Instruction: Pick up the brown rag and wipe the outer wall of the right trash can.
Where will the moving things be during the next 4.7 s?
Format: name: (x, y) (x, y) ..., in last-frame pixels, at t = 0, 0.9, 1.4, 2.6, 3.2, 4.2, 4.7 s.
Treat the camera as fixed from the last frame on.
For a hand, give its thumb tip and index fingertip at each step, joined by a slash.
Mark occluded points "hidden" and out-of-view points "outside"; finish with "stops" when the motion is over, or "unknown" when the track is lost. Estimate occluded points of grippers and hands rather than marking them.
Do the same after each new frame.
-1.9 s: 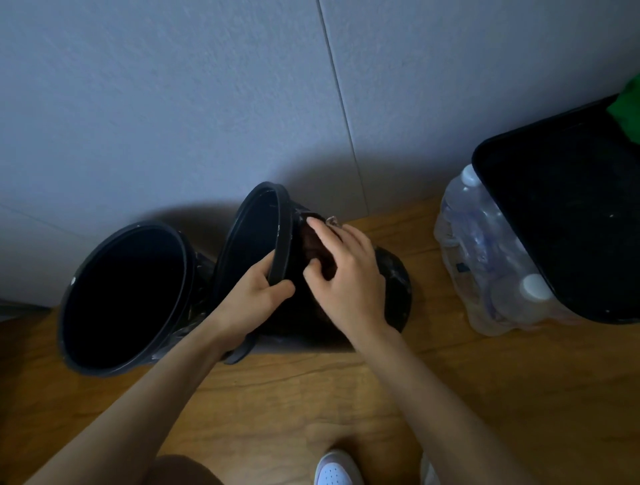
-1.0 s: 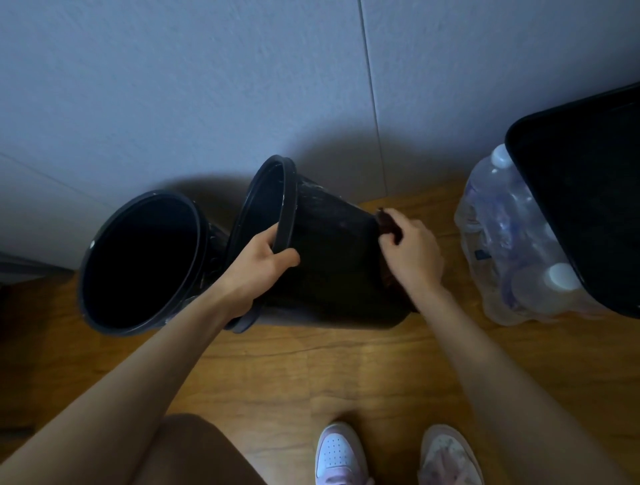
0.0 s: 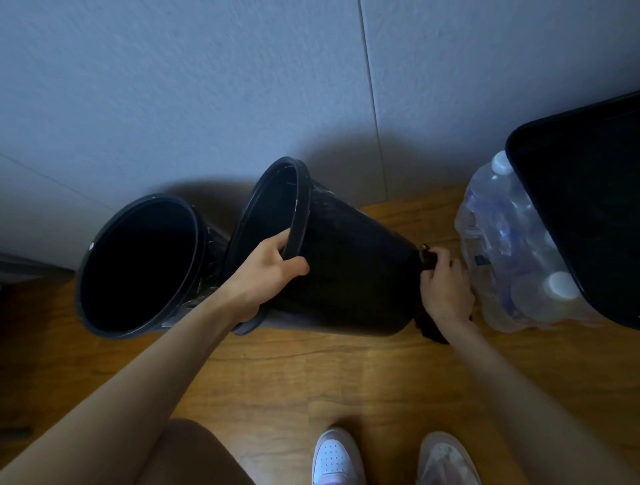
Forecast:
black plastic trash can: (325, 263) (328, 273) (287, 227) (311, 239) (348, 273) (342, 275) (347, 285)
brown rag: (428, 290) (417, 264) (436, 257) (471, 225) (412, 262) (375, 230) (341, 222)
left hand: (314, 260)/(323, 249) (327, 252)/(340, 229) (330, 254)/(344, 219) (329, 256)/(344, 222) (316, 266)/(326, 226) (307, 264)/(313, 216) (324, 270)/(330, 226)
right hand: (427, 266)/(431, 250) (430, 247)/(428, 220) (428, 238)/(431, 214) (475, 209)/(472, 192) (387, 264)/(400, 228) (365, 212)/(367, 192) (323, 239)/(333, 192)

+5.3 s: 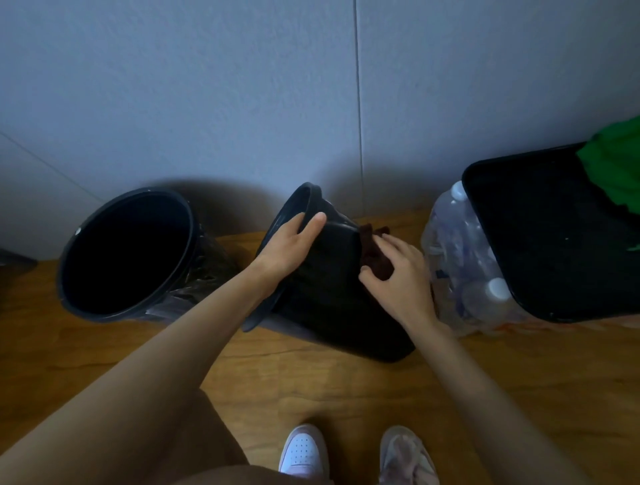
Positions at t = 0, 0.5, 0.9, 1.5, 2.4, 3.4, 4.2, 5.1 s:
black plastic trash can: (328, 284) (324, 265) (329, 269) (329, 270) (327, 268) (322, 274) (317, 263) (318, 264)
brown rag: (376, 255) (329, 258) (383, 271) (398, 279) (396, 278) (401, 293) (357, 249) (397, 289)
left hand: (325, 210)/(332, 223) (314, 237)/(325, 238) (309, 241)/(317, 229) (310, 241)/(320, 220) (300, 242)/(310, 227) (296, 210)/(306, 220) (295, 225)/(311, 224) (297, 219)/(310, 223)
right hand: (362, 265)/(372, 234) (308, 279)/(321, 235) (370, 270)/(384, 243) (385, 278)/(399, 251) (381, 283)/(397, 255) (403, 275)/(404, 263) (355, 239)/(354, 222) (397, 269)/(401, 252)

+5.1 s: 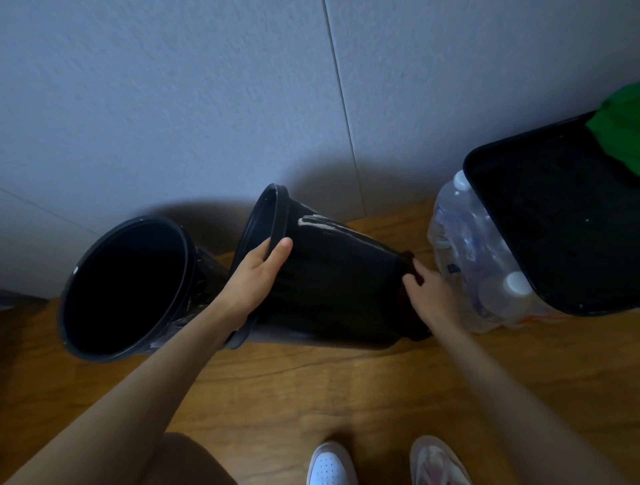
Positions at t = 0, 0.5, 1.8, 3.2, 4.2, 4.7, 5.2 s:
black plastic trash can: (318, 280) (314, 280) (318, 293) stops
brown rag: (408, 292) (402, 289) (334, 244) (353, 256) (356, 279) (347, 283) (374, 288)
left hand: (290, 236)/(305, 238) (281, 229)/(297, 234) (314, 266)/(330, 263) (299, 248)/(305, 245) (273, 258)/(277, 247) (281, 250)/(288, 243) (275, 252)/(282, 245)
right hand: (405, 271)/(407, 253) (399, 280)/(408, 254) (320, 225)/(327, 196) (338, 271)/(354, 230) (341, 292)/(353, 252) (332, 313)/(332, 261) (360, 315)/(366, 263)

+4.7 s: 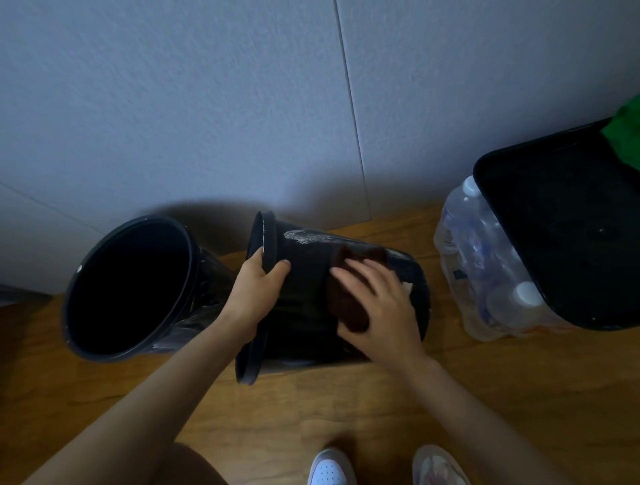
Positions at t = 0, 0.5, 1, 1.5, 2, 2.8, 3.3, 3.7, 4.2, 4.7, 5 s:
black plastic trash can: (320, 300) (320, 302) (322, 302) (315, 303) (318, 307) (308, 297) (286, 271) (297, 285) (298, 297) stops
brown rag: (352, 290) (379, 294) (386, 250) (325, 296) (407, 276) (438, 261) (418, 251) (425, 254) (419, 238) (416, 230) (414, 219)
left hand: (286, 255)/(293, 248) (280, 256)/(287, 250) (279, 260)/(285, 250) (278, 259)/(281, 249) (268, 262)/(273, 254) (282, 249)/(285, 247) (337, 272)/(335, 246) (382, 333)/(362, 268) (392, 213)/(402, 210) (341, 112)/(331, 110) (316, 197)/(385, 231)
right hand: (337, 320)/(337, 266) (364, 321)/(372, 269) (373, 253)/(385, 227) (301, 326)/(313, 270) (395, 279)/(408, 244) (461, 229)/(441, 232) (439, 179)/(414, 175) (423, 152)/(415, 194) (416, 144)/(410, 185) (450, 243)/(410, 237) (475, 226)/(400, 199)

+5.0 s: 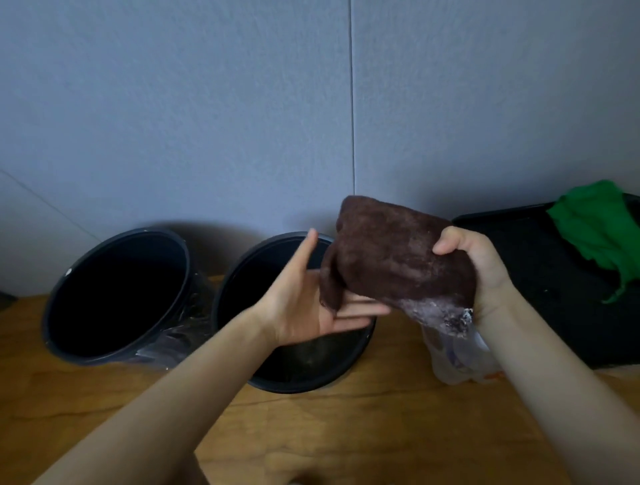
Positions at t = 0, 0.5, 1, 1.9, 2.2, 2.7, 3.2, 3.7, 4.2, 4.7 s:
black plastic trash can: (294, 315) (294, 315) (294, 315) (294, 315) (299, 308) (337, 312) (314, 354) (300, 355) (298, 355) (307, 337)
brown rag: (400, 260) (415, 266) (383, 253) (408, 273) (433, 289) (404, 281) (381, 331) (332, 342) (334, 319) (391, 324)
left hand: (322, 232)/(375, 268) (350, 238)/(364, 247) (336, 255)/(335, 212) (382, 283)/(405, 280) (388, 347)/(371, 324) (318, 295)/(326, 275) (291, 286)/(295, 287) (268, 294)/(268, 288) (274, 297)/(272, 284) (284, 299)/(290, 274)
right hand: (446, 269)/(391, 243) (442, 235)/(408, 242) (421, 255)/(431, 224) (405, 255)/(392, 255) (438, 281)/(433, 271) (418, 279)/(429, 262) (366, 361)/(378, 308) (306, 391)/(310, 350) (313, 339)/(310, 311) (377, 339)/(382, 315)

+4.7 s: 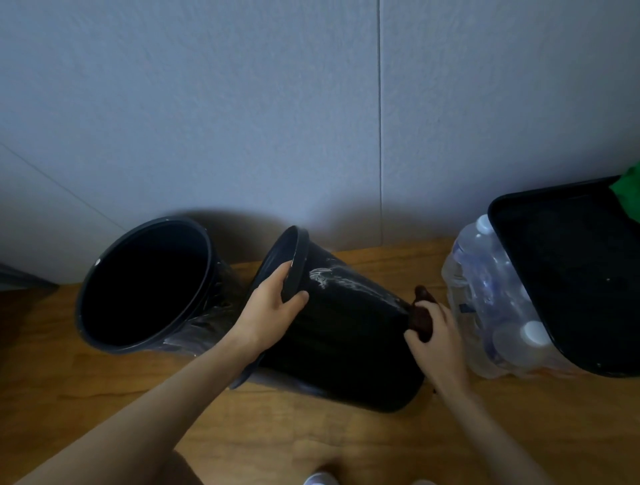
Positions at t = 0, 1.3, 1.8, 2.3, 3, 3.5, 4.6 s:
brown rag: (422, 315) (349, 259) (346, 264) (342, 268) (343, 247) (350, 287) (355, 289)
left hand: (307, 289)/(313, 263) (317, 322)/(333, 272) (345, 323)/(361, 321) (336, 317)/(351, 319) (348, 298)/(346, 275) (315, 268)/(325, 275) (318, 268)/(324, 275)
right hand: (407, 330)/(412, 305) (337, 268)/(340, 239) (313, 285)/(305, 261) (317, 297)/(302, 286) (336, 249)/(323, 245) (327, 305)/(345, 256) (334, 304)/(336, 268)

